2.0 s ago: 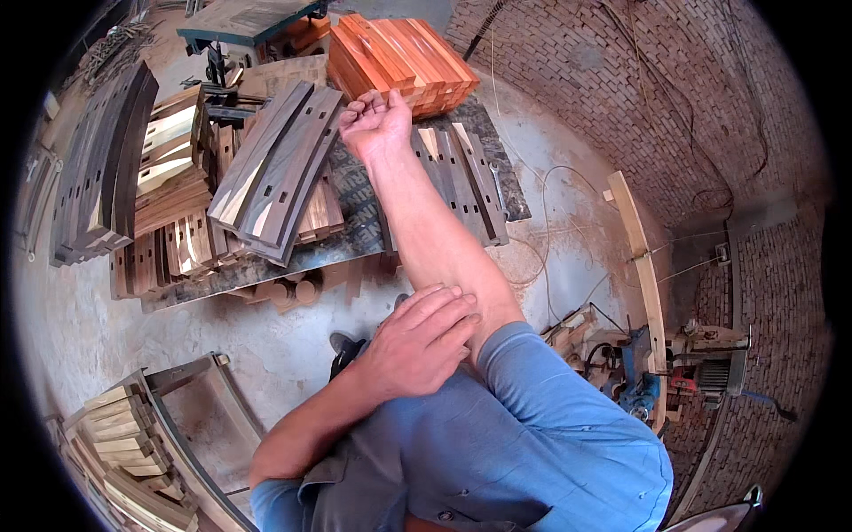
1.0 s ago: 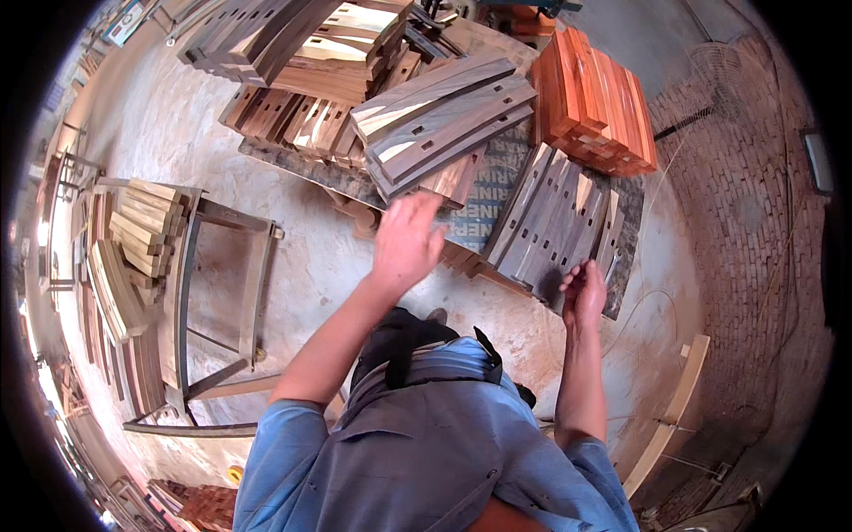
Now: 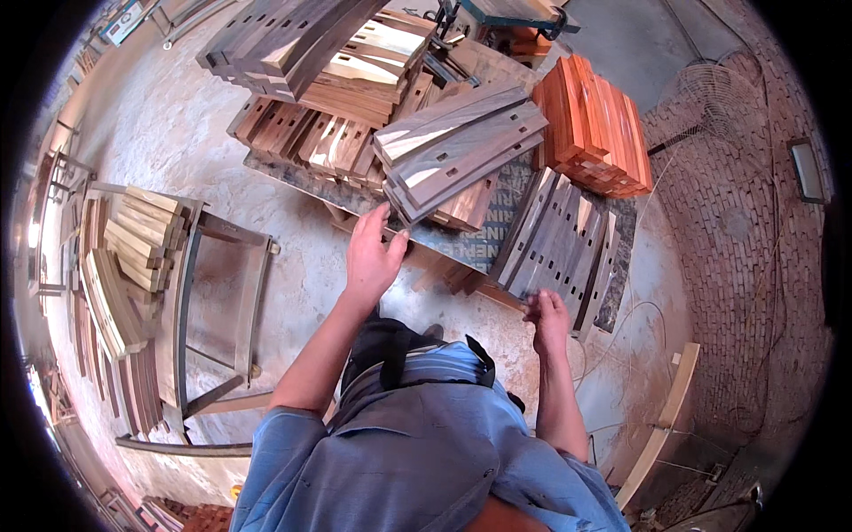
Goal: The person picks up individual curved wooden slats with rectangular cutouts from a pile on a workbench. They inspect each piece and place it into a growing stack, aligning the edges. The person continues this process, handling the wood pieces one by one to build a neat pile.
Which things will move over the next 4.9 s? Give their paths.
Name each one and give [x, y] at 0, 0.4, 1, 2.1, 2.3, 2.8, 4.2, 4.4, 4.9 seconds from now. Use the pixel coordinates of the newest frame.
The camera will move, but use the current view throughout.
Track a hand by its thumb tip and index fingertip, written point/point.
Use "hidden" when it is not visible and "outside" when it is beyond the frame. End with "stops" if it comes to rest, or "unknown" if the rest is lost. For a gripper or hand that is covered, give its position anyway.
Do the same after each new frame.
left hand: [404, 237]/[387, 207] [431, 216]/[416, 169] [423, 208]/[425, 172] [396, 239]/[388, 216] [411, 244]/[402, 217] [416, 252]/[406, 227] [398, 213]/[395, 185] stops
right hand: [542, 291]/[535, 294] [492, 218]/[490, 211] [483, 163]/[489, 162] [452, 223]/[452, 219] [455, 201]/[463, 196] [474, 207]/[476, 202] [450, 160]/[464, 143] stops

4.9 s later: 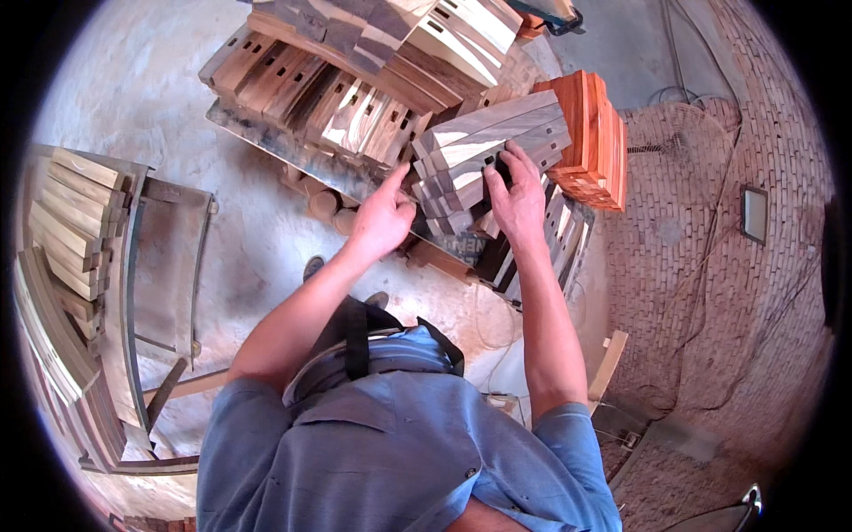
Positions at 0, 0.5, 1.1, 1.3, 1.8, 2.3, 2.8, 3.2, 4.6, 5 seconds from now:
left hand: [408, 208]/[405, 170] [419, 242]/[408, 201] [441, 241]/[417, 176] [439, 238]/[416, 177] [433, 223]/[410, 168] [365, 118]/[307, 66] [385, 80]/[294, 28] [378, 76]/[292, 25] [373, 76]/[288, 23] [377, 62]/[280, 6]

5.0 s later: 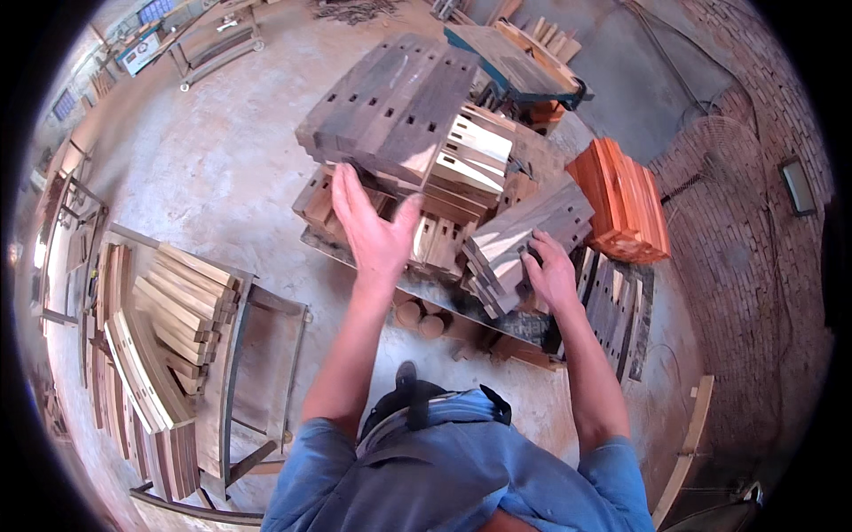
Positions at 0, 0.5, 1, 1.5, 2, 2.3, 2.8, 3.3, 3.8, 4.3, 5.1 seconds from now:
curved dark slat with pale tip: [631, 327] [631, 327] [631, 327] [631, 327] [631, 327] [631, 327] [638, 330] [649, 353] [635, 339] [638, 339] [614, 318]
curved grey-brown slotted slat: hidden [579, 298] [579, 298] [579, 298] [579, 298] [579, 298] [581, 299] [573, 299] [565, 307] [573, 307] [599, 314]
left hand: [415, 198]/[346, 169] [383, 325]/[359, 299] [401, 367]/[391, 350] [443, 379]/[438, 360] [506, 367]/[500, 348] [558, 360]/[550, 335] [561, 358]/[550, 330] [549, 339]/[545, 334] [540, 351]/[542, 342] [548, 352]/[546, 344] [581, 364]/[571, 344]
right hand: [528, 258]/[534, 244] [526, 259]/[532, 245] [520, 325]/[521, 314] [559, 397]/[558, 389] [623, 374]/[635, 368] [611, 365]/[621, 364] [625, 360]/[623, 365] [630, 381]/[623, 384] [619, 373]/[614, 371] [617, 372]/[612, 372] [589, 355]/[591, 352]

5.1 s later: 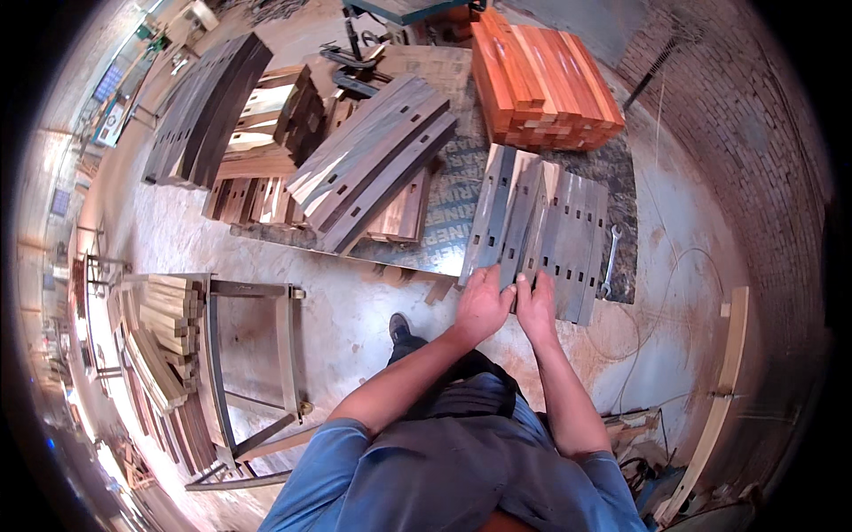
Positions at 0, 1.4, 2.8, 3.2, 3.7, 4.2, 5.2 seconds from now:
curved dark slat with pale tip: [539, 223] [492, 219] stops
curved grey-brown slotted slat: [518, 222] [478, 216] stops
left hand: [510, 291]/[495, 268] [327, 328]/[325, 316] [323, 353]/[320, 339] [383, 364]/[394, 329] [326, 371]/[327, 335] [276, 363]/[273, 338] [190, 185]/[195, 178]
right hand: [520, 278]/[533, 272] [422, 307]/[423, 307] [412, 323]/[411, 322] [466, 170]/[448, 170] [454, 127]/[426, 132] [400, 104]/[370, 113] [320, 257]/[316, 262]

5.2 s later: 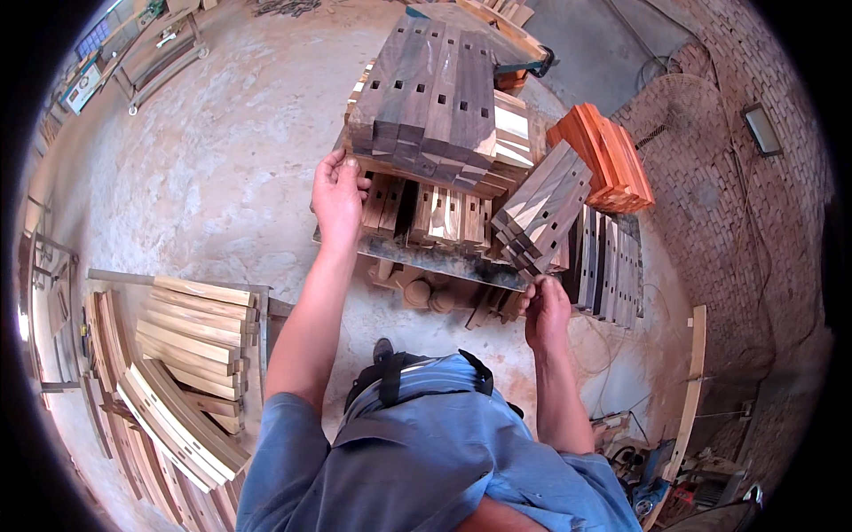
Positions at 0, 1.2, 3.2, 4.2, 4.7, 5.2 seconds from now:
left hand: [354, 161]/[351, 154] [417, 173]/[411, 173] [457, 223]/[452, 210] [420, 159]/[445, 129] stops
right hand: [548, 278]/[538, 282] [530, 333]/[520, 336] [502, 337]/[494, 341] [520, 340]/[513, 344] [514, 343]/[508, 346] [512, 341]/[506, 346]

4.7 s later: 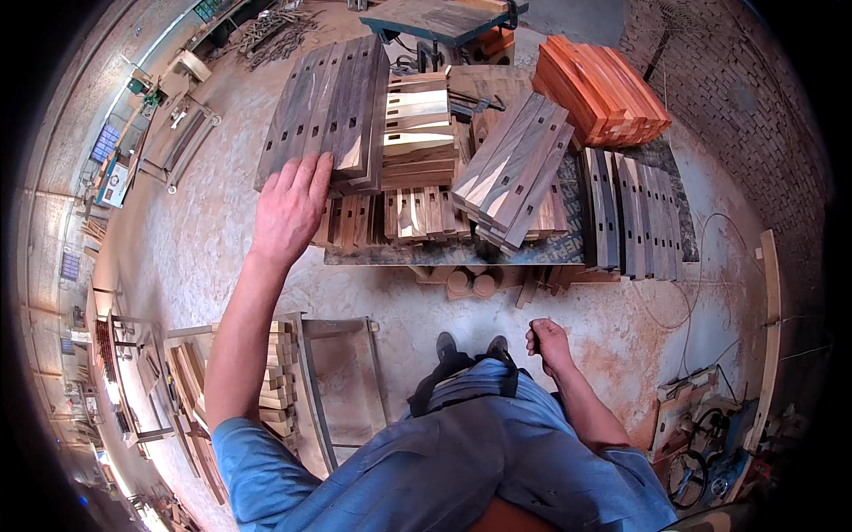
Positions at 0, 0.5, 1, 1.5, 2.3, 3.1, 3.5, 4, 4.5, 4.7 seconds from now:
bunch of dark slotted slats with pale patch: [359, 106] [359, 106] [359, 106] [360, 104] [379, 104] [389, 110] stops
curved dark brown slotted slat: [338, 108] [338, 108] [338, 108] [338, 108] [338, 108] [338, 108] [338, 108] [338, 108] [340, 112] [339, 130]
left hand: [315, 189]/[325, 153] [316, 188]/[324, 154] [318, 189]/[327, 155] [322, 190]/[328, 156] [321, 192]/[324, 157] [351, 167]/[304, 160] [342, 170]/[304, 162] [344, 180]/[319, 154] [341, 191]/[324, 159] [343, 225]/[322, 193]
right hand: [535, 322]/[529, 327] [530, 321]/[525, 327] [408, 192]/[416, 184] [354, 126]/[359, 152] [367, 132]/[377, 142] [465, 251]/[463, 245] [462, 266]/[459, 262] [476, 277]/[472, 278] [475, 284]/[471, 287] [480, 284]/[474, 287]

